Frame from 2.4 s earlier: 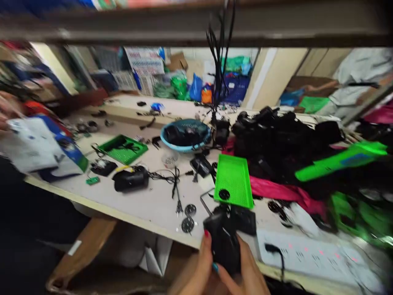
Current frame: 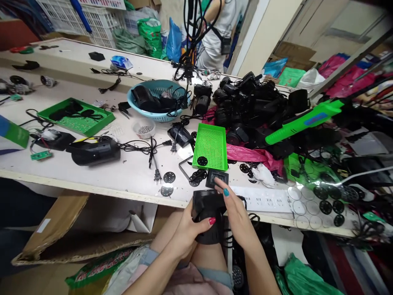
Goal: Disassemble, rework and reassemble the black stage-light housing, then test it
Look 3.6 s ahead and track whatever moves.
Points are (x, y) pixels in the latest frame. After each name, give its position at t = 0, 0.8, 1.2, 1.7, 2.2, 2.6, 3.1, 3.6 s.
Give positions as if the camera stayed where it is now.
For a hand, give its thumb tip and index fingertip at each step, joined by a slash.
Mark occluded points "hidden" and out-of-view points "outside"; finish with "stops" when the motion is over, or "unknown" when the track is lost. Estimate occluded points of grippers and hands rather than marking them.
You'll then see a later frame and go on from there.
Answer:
black stage-light housing: (208, 216) (196, 194) (198, 197) (220, 226) (217, 219) (216, 218) (213, 206) (212, 209)
left hand: (213, 215)/(206, 197) (193, 187)/(199, 185) (198, 192)/(199, 189) (232, 233)/(221, 204) (230, 233)/(216, 206) (227, 233)/(216, 210) (215, 224)/(211, 193) (217, 224)/(210, 196)
right hand: (226, 196)/(219, 182) (219, 214)/(215, 216) (218, 220)/(213, 228) (229, 204)/(228, 187) (215, 207)/(220, 180) (216, 208)/(221, 177) (215, 187)/(211, 182) (217, 174)/(206, 192)

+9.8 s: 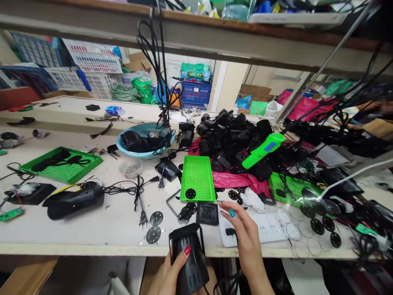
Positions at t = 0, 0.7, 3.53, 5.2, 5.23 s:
black stage-light housing: hidden (196, 263) (205, 250) (203, 248) (202, 248)
green electric screwdriver: (263, 151) (263, 151) (272, 250) outside outside
right hand: (227, 216)/(219, 207) (247, 186)/(253, 176) (266, 260)/(234, 225) outside/(248, 254) outside/(255, 259)

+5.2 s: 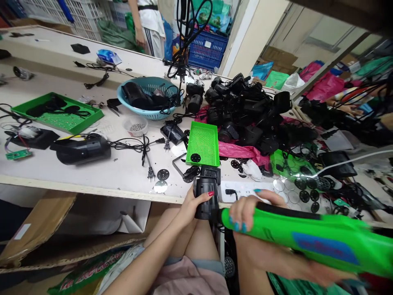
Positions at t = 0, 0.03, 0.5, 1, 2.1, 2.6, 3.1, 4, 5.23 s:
black stage-light housing: (206, 198) (205, 198) (204, 204) (205, 203) (161, 242) (166, 234) stops
green electric screwdriver: (307, 234) (321, 242) (314, 233) hidden (252, 139) stops
left hand: (211, 192)/(208, 185) (210, 192)/(208, 185) (208, 197)/(206, 189) (208, 196)/(204, 190) (148, 232)/(142, 224) (153, 227)/(160, 223) (154, 226)/(159, 223) (156, 227)/(160, 222) (158, 225)/(162, 222)
right hand: (287, 238)/(256, 203) (287, 235)/(262, 207) (298, 238)/(265, 213) unknown

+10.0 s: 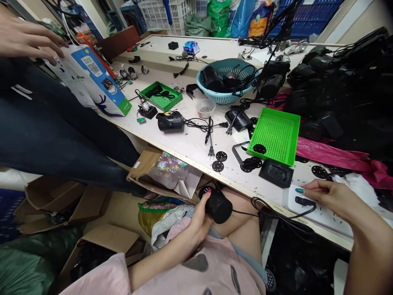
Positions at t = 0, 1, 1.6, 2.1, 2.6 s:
black stage-light housing: (217, 205) (217, 205) (218, 205) (237, 195) (262, 182)
right hand: (301, 191)/(303, 192) (302, 191)/(304, 192) (319, 183)/(324, 178) outside unknown

